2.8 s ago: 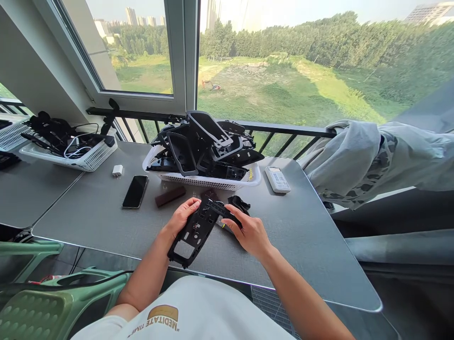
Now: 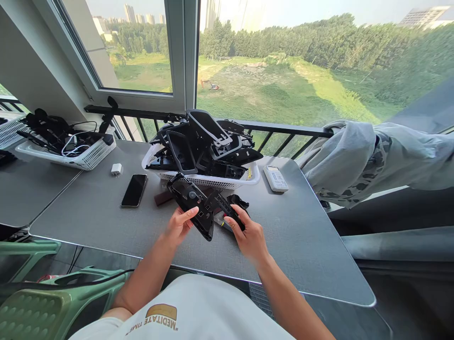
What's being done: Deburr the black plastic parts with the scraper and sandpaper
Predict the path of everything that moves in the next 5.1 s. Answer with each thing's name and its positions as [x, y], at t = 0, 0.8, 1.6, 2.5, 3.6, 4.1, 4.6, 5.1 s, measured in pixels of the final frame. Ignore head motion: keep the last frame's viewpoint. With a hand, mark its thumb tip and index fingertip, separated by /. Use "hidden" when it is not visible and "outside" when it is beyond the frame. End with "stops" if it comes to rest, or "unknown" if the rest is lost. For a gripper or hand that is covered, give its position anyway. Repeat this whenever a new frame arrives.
black plastic switch panel: [190, 205] [173, 210] [180, 215] [210, 213] [208, 212] [198, 209] [193, 213] [199, 218]
black caliper: [228, 209] [225, 210] [228, 215] [237, 197] [230, 201] [230, 200] [217, 236] [217, 236]
small red stamp: [227, 214] [227, 214] [227, 214] [227, 214] [227, 214] [227, 214] [224, 210] [221, 207]
left hand: [198, 206]/[200, 202] [200, 211]/[198, 206] [207, 211]/[212, 209] [206, 202]/[205, 199] [204, 206]/[202, 201] [191, 200]/[189, 199] [189, 198]/[187, 199] [201, 202]/[199, 203]
right hand: [227, 215]/[226, 206] [222, 216]/[223, 207] [228, 209]/[221, 203] [232, 202]/[234, 193] [226, 204]/[227, 197] [224, 204]/[227, 198] [218, 218]/[217, 211] [227, 207]/[222, 205]

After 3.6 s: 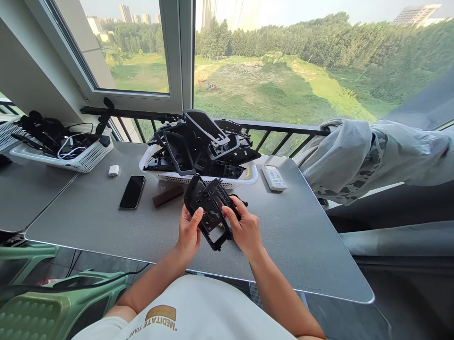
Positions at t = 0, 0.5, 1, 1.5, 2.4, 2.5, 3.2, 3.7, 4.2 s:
black plastic switch panel: [206, 213] [196, 210] [191, 215] [198, 219] [215, 224] [216, 225] outside outside hidden
black caliper: [228, 201] [228, 200] [214, 235] stops
small red stamp: [226, 214] [226, 214] [222, 211] [219, 208] [226, 210] stops
left hand: [202, 207]/[200, 202] [189, 202]/[187, 201] [187, 199]/[185, 200] [200, 203]/[197, 204] [225, 217]/[224, 211] [229, 217]/[228, 211] outside outside/[336, 328] outside/[349, 328]
right hand: [224, 205]/[225, 198] [222, 205]/[225, 198] [217, 218]/[216, 212] [226, 208]/[220, 206] [225, 212]/[222, 209] [228, 211]/[225, 206] [394, 339]/[381, 319] outside [354, 331]/[344, 315]

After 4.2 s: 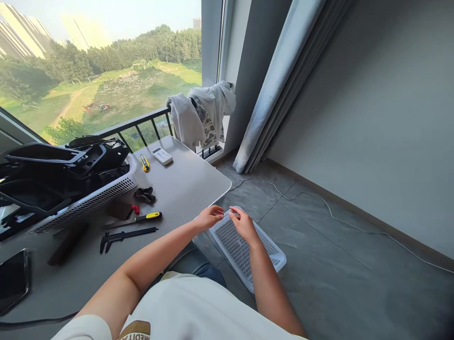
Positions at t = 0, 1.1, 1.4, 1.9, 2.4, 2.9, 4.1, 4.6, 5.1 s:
black plastic panel with silver trim: [47, 156] [44, 167] [43, 164] [39, 218] [61, 245] [76, 243] [98, 235] stops
black caliper: [126, 236] [126, 236] [126, 236] [126, 236] [131, 238] [127, 216] [127, 227] [131, 226] [131, 227]
left hand: [227, 217]/[224, 213] [79, 179]/[74, 174] [66, 176]/[72, 178] [43, 215]/[60, 208] [53, 243]/[79, 229] [77, 236]/[97, 227] [94, 228]/[120, 220] stops
right hand: [229, 211]/[226, 208] [77, 171]/[75, 166] [82, 165]/[81, 167] [94, 226]/[90, 226] [138, 239]/[134, 241] [127, 219]/[127, 219] [134, 227]/[128, 222] [136, 225]/[136, 221] [136, 227]/[134, 222]

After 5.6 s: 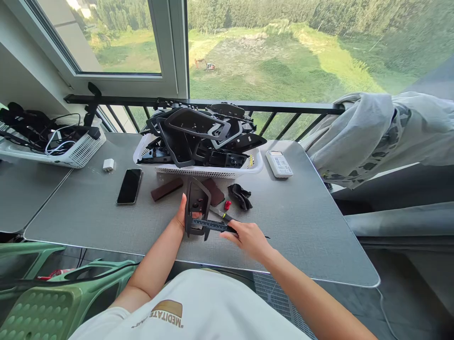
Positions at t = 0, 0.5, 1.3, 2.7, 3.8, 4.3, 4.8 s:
black plastic panel with silver trim: [196, 205] [197, 204] [197, 204] [196, 208] [185, 202] [182, 194] [208, 210]
black caliper: [218, 227] [215, 235] [215, 232] [225, 209] [223, 213] [230, 203] [232, 201]
left hand: [183, 190]/[204, 192] [183, 189]/[204, 194] [185, 188]/[203, 194] [191, 190]/[207, 197] [168, 198]/[177, 186] [177, 192]/[175, 188] [192, 205]/[198, 201]
right hand: [220, 232]/[228, 232] [217, 239]/[222, 235] [219, 236]/[213, 227] [223, 213]/[221, 202] [223, 220]/[223, 209] [227, 209]/[225, 202] [226, 206]/[221, 196]

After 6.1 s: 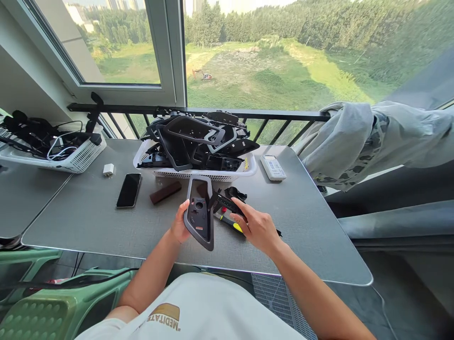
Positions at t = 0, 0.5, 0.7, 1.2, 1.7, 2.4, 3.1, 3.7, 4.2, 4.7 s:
black plastic panel with silver trim: [199, 212] [182, 199] [181, 201] [192, 202] [203, 204] [200, 239] [191, 234] stops
black caliper: [231, 206] [234, 206] [234, 206] [234, 206] [238, 211] [228, 227] [217, 234] stops
metal file with yellow and black handle: [226, 220] [226, 220] [226, 220] [226, 220] [226, 220] [226, 220] [226, 220] [236, 211] [246, 230] [249, 230]
left hand: [190, 198]/[203, 202] [197, 205]/[182, 189] [200, 209]/[183, 191] unknown
right hand: [233, 213]/[230, 198] [236, 213]/[235, 200] [233, 215]/[232, 198] [234, 213]/[232, 199] [222, 205]/[222, 197] [209, 205]/[213, 213] [213, 217]/[208, 212] [230, 208]/[226, 205] [229, 222]/[222, 215] [230, 221]/[224, 214]

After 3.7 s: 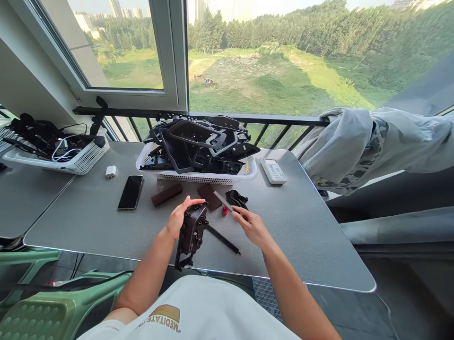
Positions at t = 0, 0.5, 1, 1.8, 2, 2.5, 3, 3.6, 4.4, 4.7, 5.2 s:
black plastic panel with silver trim: [191, 235] [191, 239] [192, 238] [204, 232] [207, 229] [204, 240] [207, 236] [212, 233] [202, 214] [202, 214] [205, 222]
metal file with yellow and black handle: [237, 213] [246, 232] [250, 232] [236, 235] [231, 239] [226, 237] [230, 241] [233, 234] [235, 231] [235, 230] [239, 223]
left hand: [192, 196]/[204, 201] [199, 200]/[211, 205] [198, 200]/[211, 205] [200, 205]/[202, 198] [203, 204]/[202, 192] [214, 217]/[206, 226] [209, 209]/[200, 221] [211, 219]/[210, 225] [210, 212]/[207, 213] [210, 212]/[207, 214] [205, 209]/[202, 213]
right hand: [231, 211]/[227, 208] [229, 225]/[223, 217] [231, 224]/[224, 216] [228, 217]/[220, 212] [223, 218]/[215, 216] [217, 224]/[211, 221] [215, 226]/[213, 226] [221, 220]/[214, 220] [227, 225]/[220, 217] [228, 225]/[220, 217] [234, 220]/[228, 216]

